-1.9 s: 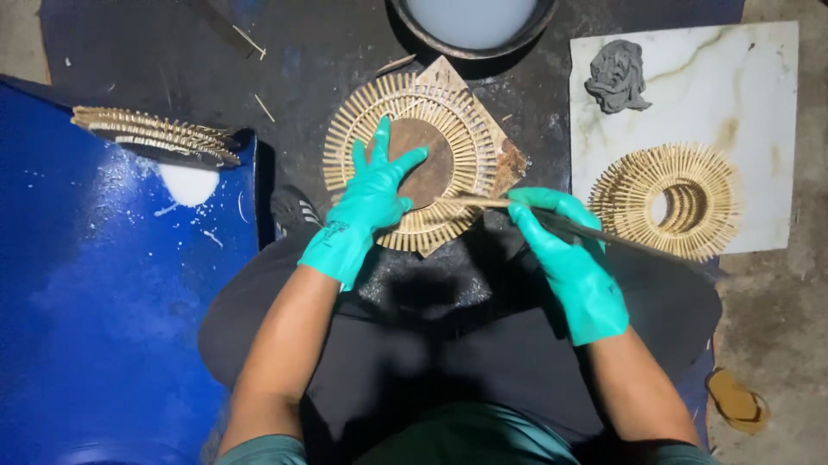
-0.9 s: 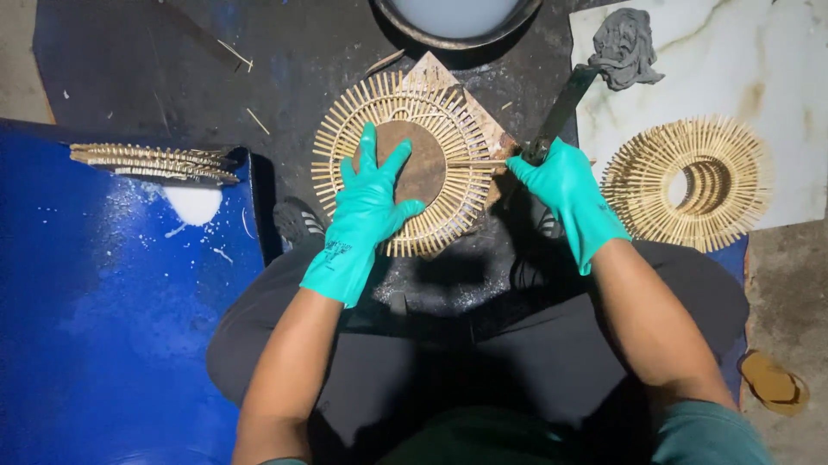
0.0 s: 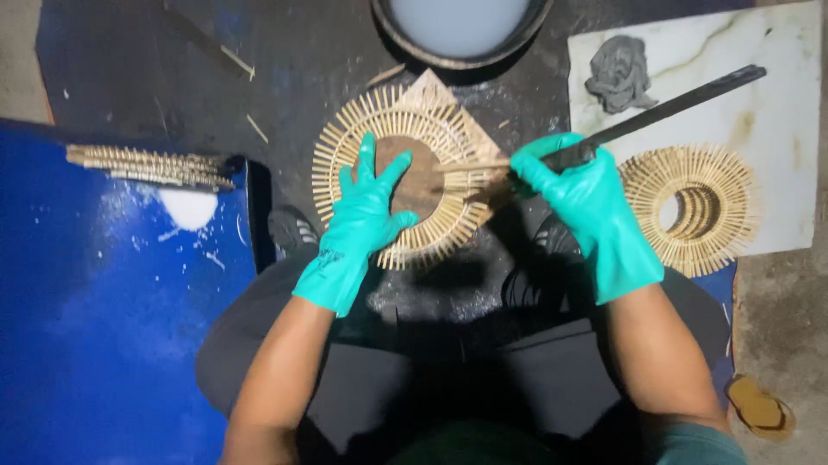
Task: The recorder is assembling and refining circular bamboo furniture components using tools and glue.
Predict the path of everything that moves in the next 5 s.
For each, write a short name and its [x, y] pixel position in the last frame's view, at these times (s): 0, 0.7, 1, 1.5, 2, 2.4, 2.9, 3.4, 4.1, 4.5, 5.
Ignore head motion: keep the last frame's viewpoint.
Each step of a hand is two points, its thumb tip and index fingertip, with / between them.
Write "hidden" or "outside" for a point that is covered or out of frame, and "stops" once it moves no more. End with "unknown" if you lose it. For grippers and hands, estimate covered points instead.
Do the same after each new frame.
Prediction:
spoked bamboo ring with wooden center disc: [402, 176] [407, 180] [417, 179] [394, 169] [510, 170] [520, 169] [371, 180] stops
long dark metal file: [627, 128] [599, 151] [558, 150] [531, 135] [529, 233] [549, 210] [581, 174] [530, 253] [490, 272] [490, 266] [490, 260]
small flat wooden stick: [474, 165] [534, 147] [512, 168] hidden hidden hidden [486, 214] stops
left hand: [412, 224]/[406, 157] [371, 189]/[338, 145] [345, 187]/[320, 175] [308, 165]/[323, 175] [513, 214]/[525, 176] [517, 188]/[502, 140] [372, 181]/[375, 168] [395, 208]/[370, 137] [401, 214]/[394, 143] [392, 221]/[397, 145] [389, 224]/[404, 151]
right hand: [522, 158]/[527, 156] [565, 152]/[568, 174] [531, 165]/[533, 165] [499, 138]/[497, 148] [523, 155]/[507, 125] [572, 139]/[545, 128] [592, 148]/[553, 145] [521, 232]/[529, 192] [485, 245]/[480, 232] [483, 240]/[475, 232] [486, 231]/[479, 226]

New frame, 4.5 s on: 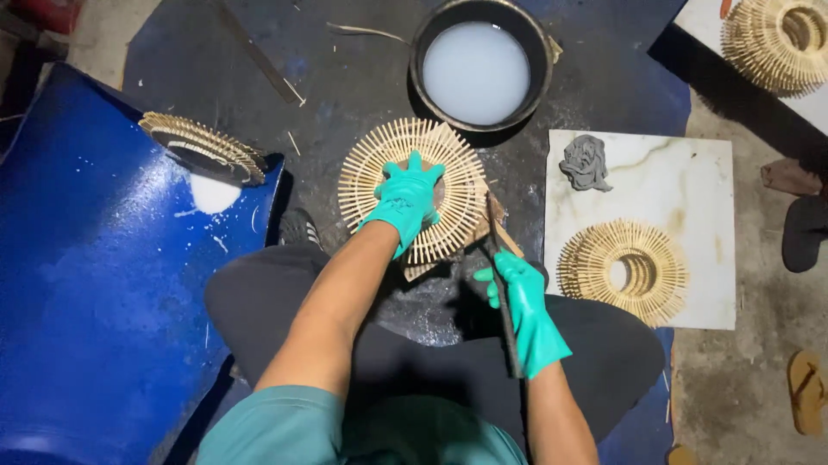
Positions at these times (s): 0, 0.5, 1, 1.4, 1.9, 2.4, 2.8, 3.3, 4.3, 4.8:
left hand: [430, 227]/[443, 172] [427, 230]/[448, 177] [442, 218]/[437, 159] [436, 216]/[443, 158] [430, 221]/[449, 165] [444, 211]/[442, 157] stops
right hand: [500, 258]/[491, 256] [503, 252]/[494, 252] [494, 256]/[485, 255] [502, 251]/[501, 242] [499, 248]/[491, 245] stops

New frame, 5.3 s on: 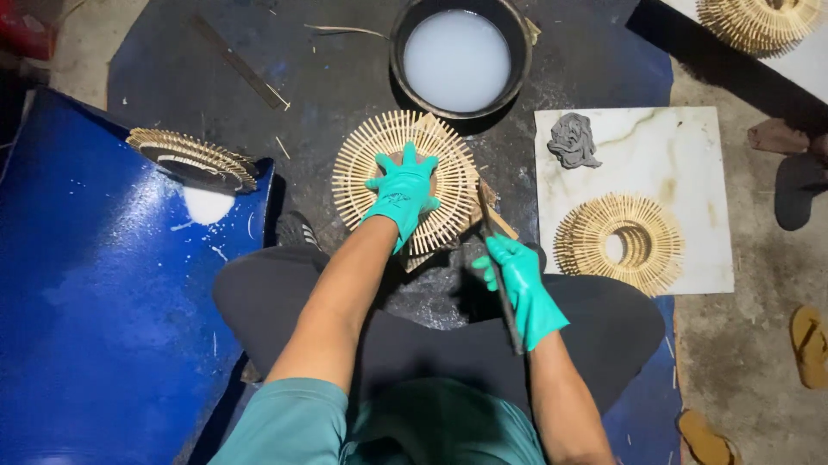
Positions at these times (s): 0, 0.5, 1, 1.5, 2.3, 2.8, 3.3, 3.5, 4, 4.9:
long dark metal file: [499, 269] [507, 270] [503, 275] [493, 285] [493, 279] [492, 282] [494, 278] stops
right hand: [491, 241]/[486, 238] [500, 243]/[498, 240] [493, 246]/[488, 241] [490, 259]/[485, 258] [492, 255]/[489, 248] [492, 249]/[490, 242] [489, 249]/[485, 245] [490, 249]/[488, 244] [489, 247]/[486, 243] [498, 242]/[494, 238]

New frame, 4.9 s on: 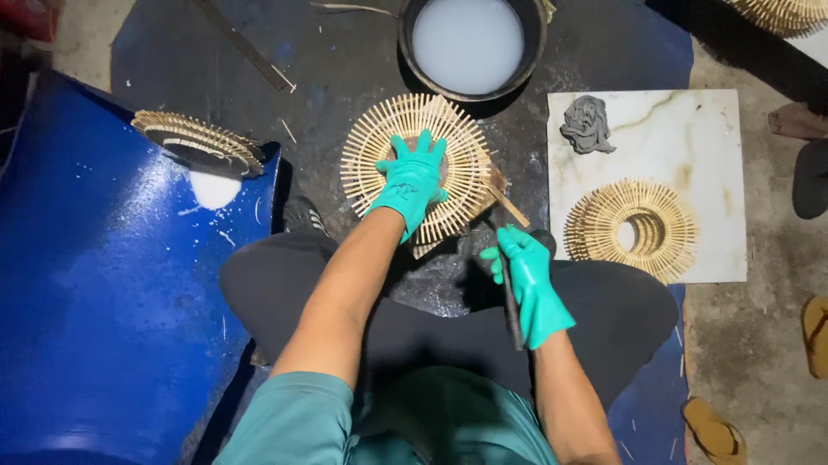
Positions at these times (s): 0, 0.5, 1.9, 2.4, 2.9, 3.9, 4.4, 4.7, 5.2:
left hand: [444, 204]/[444, 143] [447, 198]/[448, 150] [445, 200]/[438, 141] [443, 204]/[441, 145] [447, 199]/[445, 150] [443, 203]/[448, 164] [444, 200]/[436, 145] [442, 204]/[440, 148] [446, 196]/[444, 155]

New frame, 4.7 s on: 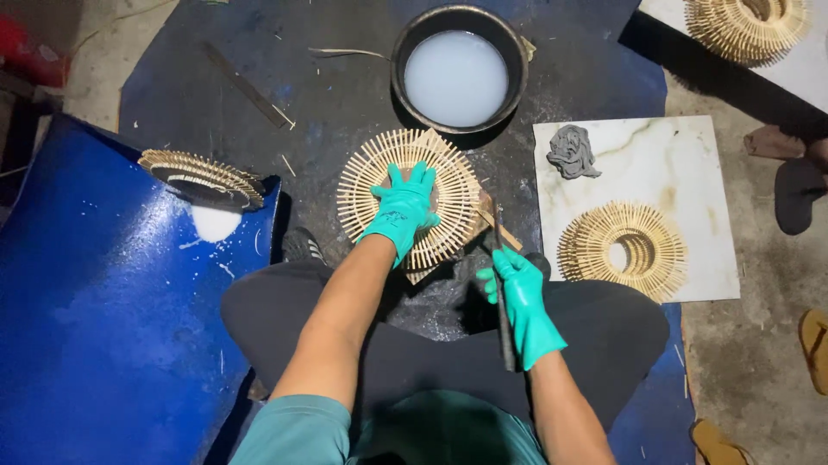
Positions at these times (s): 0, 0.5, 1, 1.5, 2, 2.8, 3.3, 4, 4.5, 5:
long dark metal file: [502, 284] [497, 282] [503, 286] [500, 289] [503, 282] [500, 282] [501, 278] [502, 281] [504, 287] [492, 306]
right hand: [495, 255]/[495, 247] [491, 254]/[488, 249] [495, 258]/[493, 250] [492, 262]/[493, 255] [492, 253]/[493, 244] [490, 254]/[491, 246] [496, 251]/[493, 241] [490, 257]/[487, 249] [497, 258]/[497, 250] [473, 290]/[486, 269]

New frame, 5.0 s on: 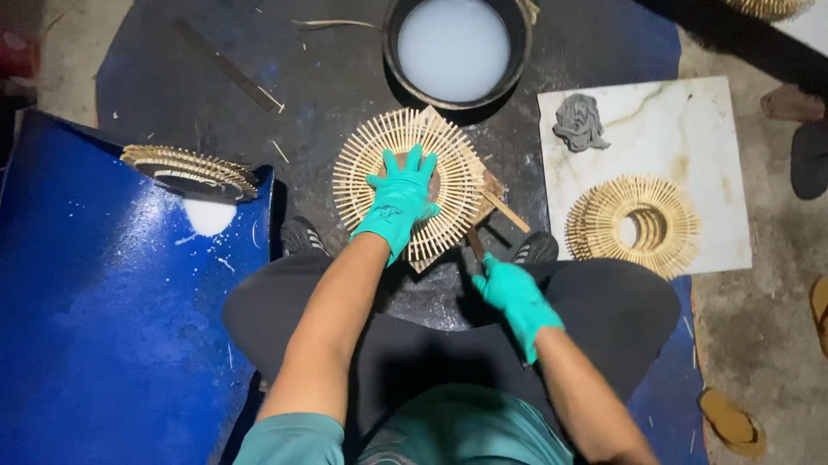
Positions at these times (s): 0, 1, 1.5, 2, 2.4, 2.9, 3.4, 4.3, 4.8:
long dark metal file: [498, 294] [492, 297] [511, 311] [505, 277] [506, 274] [509, 278] [512, 260] [500, 284] [501, 273]
left hand: [434, 217]/[434, 158] [433, 219]/[436, 162] [441, 209]/[430, 153] [439, 207]/[432, 152] [439, 209]/[434, 153] [436, 213]/[432, 150] [437, 210]/[440, 158] [440, 200]/[427, 151] [439, 207]/[427, 146]
right hand: [479, 277]/[491, 255] [478, 186]/[474, 190] [492, 266]/[498, 239] [493, 243]/[491, 228] [493, 241]/[494, 224] [504, 226]/[504, 210] [497, 231]/[494, 219] [496, 243]/[499, 224] [490, 241]/[486, 232]

